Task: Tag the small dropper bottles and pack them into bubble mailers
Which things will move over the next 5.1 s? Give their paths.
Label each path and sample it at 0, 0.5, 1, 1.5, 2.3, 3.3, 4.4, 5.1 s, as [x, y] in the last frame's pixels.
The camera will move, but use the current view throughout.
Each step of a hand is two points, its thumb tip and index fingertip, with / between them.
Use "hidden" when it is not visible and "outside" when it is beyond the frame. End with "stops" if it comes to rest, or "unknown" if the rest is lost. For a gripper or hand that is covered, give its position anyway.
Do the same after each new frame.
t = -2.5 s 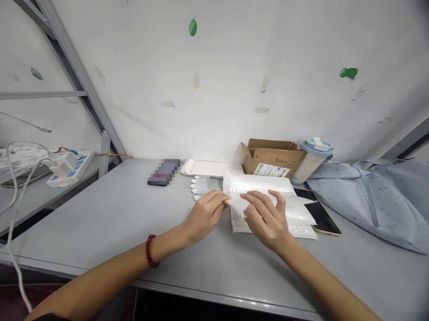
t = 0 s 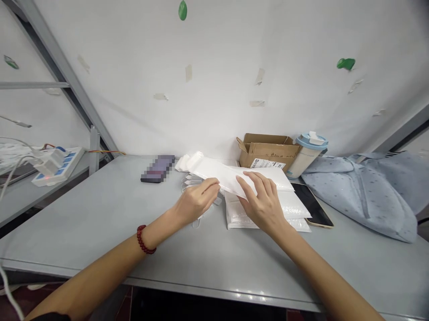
white bubble mailer: [225, 176] [231, 178] [243, 189] [253, 197] [259, 196] [265, 196] [260, 202] [253, 195]
small dropper bottle with tag: [217, 201] [217, 201] hidden hidden [211, 189] hidden hidden hidden
small dropper bottle with tag: [202, 212] [202, 212] [202, 212] [202, 212] hidden hidden [212, 196] hidden
left hand: [215, 191]/[221, 190] [198, 170]/[195, 159] [212, 182]/[213, 175] [219, 189]/[211, 199] [215, 193]/[214, 194] [216, 206]/[227, 203] [219, 195]/[225, 197] [216, 186]/[209, 199]
right hand: [246, 192]/[238, 179] [251, 192]/[236, 179] [245, 199]/[230, 181] [236, 205]/[234, 182] [244, 197]/[238, 183] [250, 191]/[248, 175] [240, 200]/[236, 185] [246, 198]/[236, 182]

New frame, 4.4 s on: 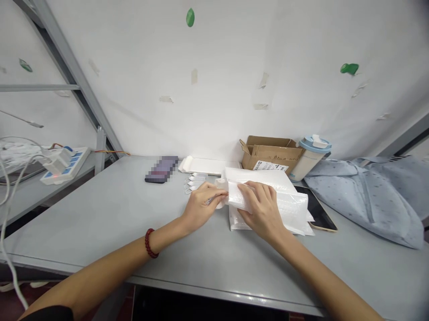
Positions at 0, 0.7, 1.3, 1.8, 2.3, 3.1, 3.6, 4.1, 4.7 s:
white bubble mailer: [263, 204] [256, 197] [265, 197] [267, 192] [266, 199] [266, 200] [265, 199] [269, 201] [269, 201]
left hand: [222, 196]/[229, 199] [220, 187]/[213, 200] [220, 195]/[227, 190] [227, 198]/[226, 208] [234, 200]/[230, 211] [238, 206]/[231, 219] [236, 205]/[230, 220] [180, 167]/[185, 166] [179, 172]/[185, 162]
right hand: [243, 202]/[239, 186] [249, 200]/[239, 184] [249, 198]/[235, 194] [253, 196]/[244, 191] [242, 194]/[242, 188] stops

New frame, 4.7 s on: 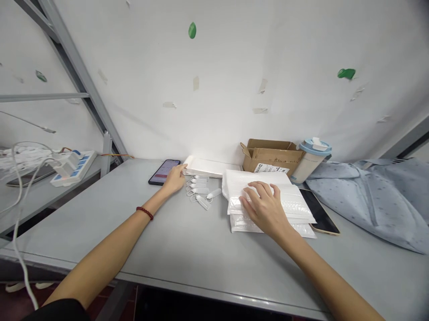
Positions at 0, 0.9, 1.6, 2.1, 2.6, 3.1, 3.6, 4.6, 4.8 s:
white bubble mailer: [210, 167] [197, 155] [242, 183] [261, 200] [260, 205] [265, 204] [266, 204] [267, 208] [267, 208]
small dropper bottle with tag: [214, 193] [214, 193] [214, 193] hidden hidden hidden [210, 185] hidden hidden
left hand: [181, 175]/[187, 165] [163, 152]/[155, 149] [212, 180]/[212, 186] [221, 192]/[221, 193] [224, 196]/[216, 205] [202, 205]/[214, 203] [205, 192]/[214, 179] [219, 189]/[221, 190] [219, 193]/[221, 196]
right hand: [245, 196]/[245, 193] [244, 196]/[244, 193] [248, 197]/[244, 184] [245, 208]/[235, 189] [238, 214]/[233, 189] [241, 205]/[241, 183] [240, 206]/[241, 184] [240, 207]/[239, 187] [240, 207]/[239, 187]

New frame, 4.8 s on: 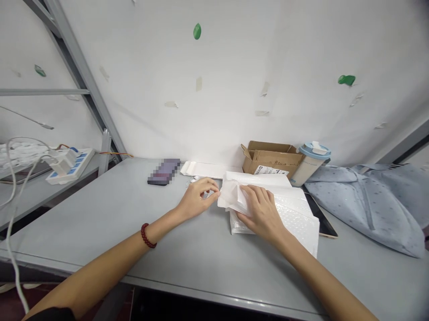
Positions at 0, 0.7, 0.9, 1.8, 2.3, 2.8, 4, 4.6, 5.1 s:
white bubble mailer: [268, 210] [271, 210] [272, 210] [274, 214] [272, 221] [266, 220] [282, 196] [278, 166] [276, 183]
small dropper bottle with tag: hidden [213, 192] [213, 192] [230, 197] hidden hidden hidden hidden hidden
left hand: [220, 194]/[222, 197] [207, 201]/[204, 204] [207, 199]/[204, 205] [228, 199]/[230, 200] [234, 211]/[239, 220] [234, 210]/[228, 210] [225, 200]/[233, 196] [238, 173]/[232, 182] [225, 175]/[222, 179]
right hand: [241, 208]/[239, 189] [243, 208]/[241, 189] [243, 208]/[241, 188] [241, 209]/[238, 191] [238, 216]/[228, 203] [237, 223]/[227, 204] [251, 203]/[240, 201] [252, 192]/[249, 180] [250, 192]/[247, 182]

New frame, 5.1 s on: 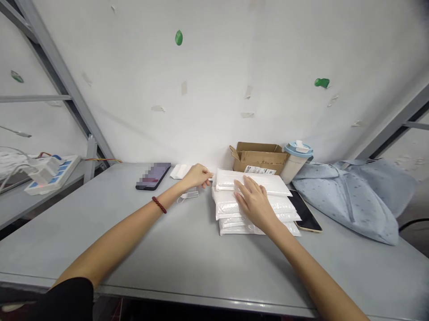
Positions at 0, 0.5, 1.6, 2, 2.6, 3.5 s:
white bubble mailer: [188, 171] [202, 172] [179, 152] [208, 175] [225, 190] [243, 205]
left hand: [214, 177]/[211, 181] [189, 170]/[185, 172] [150, 160]/[141, 159] [189, 179]/[182, 179] [195, 186]/[190, 183] [200, 193]/[193, 206]
right hand: [238, 193]/[235, 183] [238, 193]/[235, 183] [239, 193]/[236, 184] [230, 201]/[223, 186] [239, 200]/[224, 188] [227, 212]/[221, 194]

